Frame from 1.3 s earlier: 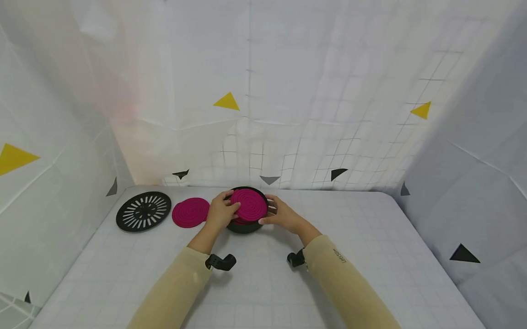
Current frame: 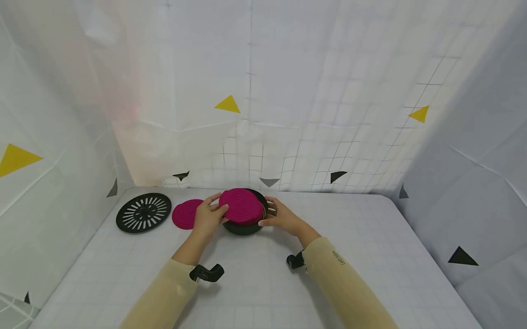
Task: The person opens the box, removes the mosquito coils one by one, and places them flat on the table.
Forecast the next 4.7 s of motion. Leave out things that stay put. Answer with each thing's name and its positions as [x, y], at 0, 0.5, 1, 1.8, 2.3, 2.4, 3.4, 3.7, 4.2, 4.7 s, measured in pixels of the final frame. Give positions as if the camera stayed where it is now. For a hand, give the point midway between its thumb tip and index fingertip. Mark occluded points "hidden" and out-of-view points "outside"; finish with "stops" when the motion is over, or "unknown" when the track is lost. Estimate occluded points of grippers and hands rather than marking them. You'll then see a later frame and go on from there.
magenta mosquito coil: [239, 206] [231, 211] [219, 216] [197, 232] [191, 241] [187, 244] [180, 250] stops
left hand: [231, 199] [221, 205] [208, 211] [185, 226] [180, 235] [178, 237] [170, 243] [169, 244] stops

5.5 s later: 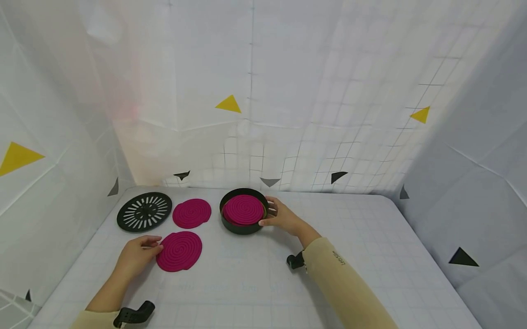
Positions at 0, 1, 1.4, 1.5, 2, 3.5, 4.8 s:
left hand: [166, 244] [179, 237] [192, 230] [195, 229] [211, 219] [231, 205] [233, 209]

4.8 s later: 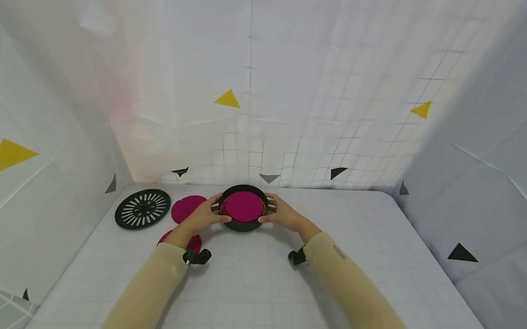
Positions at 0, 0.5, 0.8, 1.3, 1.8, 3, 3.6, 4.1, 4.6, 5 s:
right hand: [266, 206] [266, 206] [268, 204] [265, 200] [259, 197] [253, 198] stops

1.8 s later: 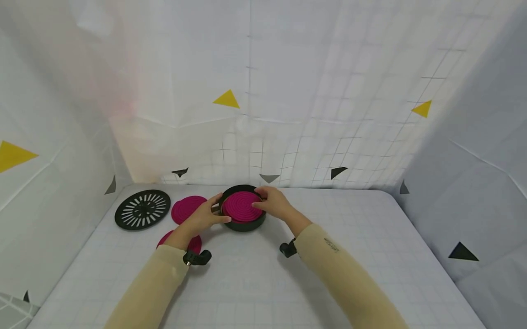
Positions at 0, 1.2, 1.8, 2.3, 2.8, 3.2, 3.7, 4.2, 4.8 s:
magenta mosquito coil: [243, 207] [241, 207] [241, 207] [241, 206] [240, 206] [241, 206] [242, 203] [249, 200] [263, 198]
right hand: [259, 197] [253, 198] [256, 196] [256, 195] [255, 195] [254, 196] [256, 194] [264, 190] [279, 190]

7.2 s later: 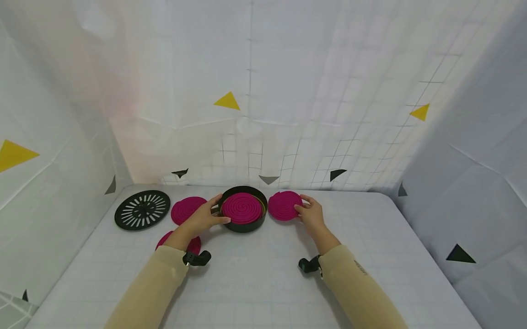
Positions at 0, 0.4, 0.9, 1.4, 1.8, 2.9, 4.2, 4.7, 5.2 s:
right hand: [303, 200] [305, 200] [306, 205] [308, 206] [308, 209] [311, 209] [299, 211] [284, 207] [267, 203]

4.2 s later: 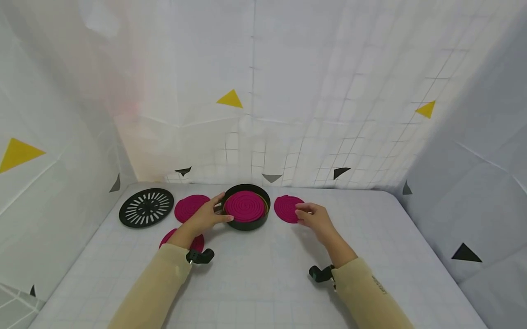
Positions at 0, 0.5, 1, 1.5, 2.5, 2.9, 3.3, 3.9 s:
right hand: [302, 209] [287, 205] [270, 202] [261, 198] [257, 196] stops

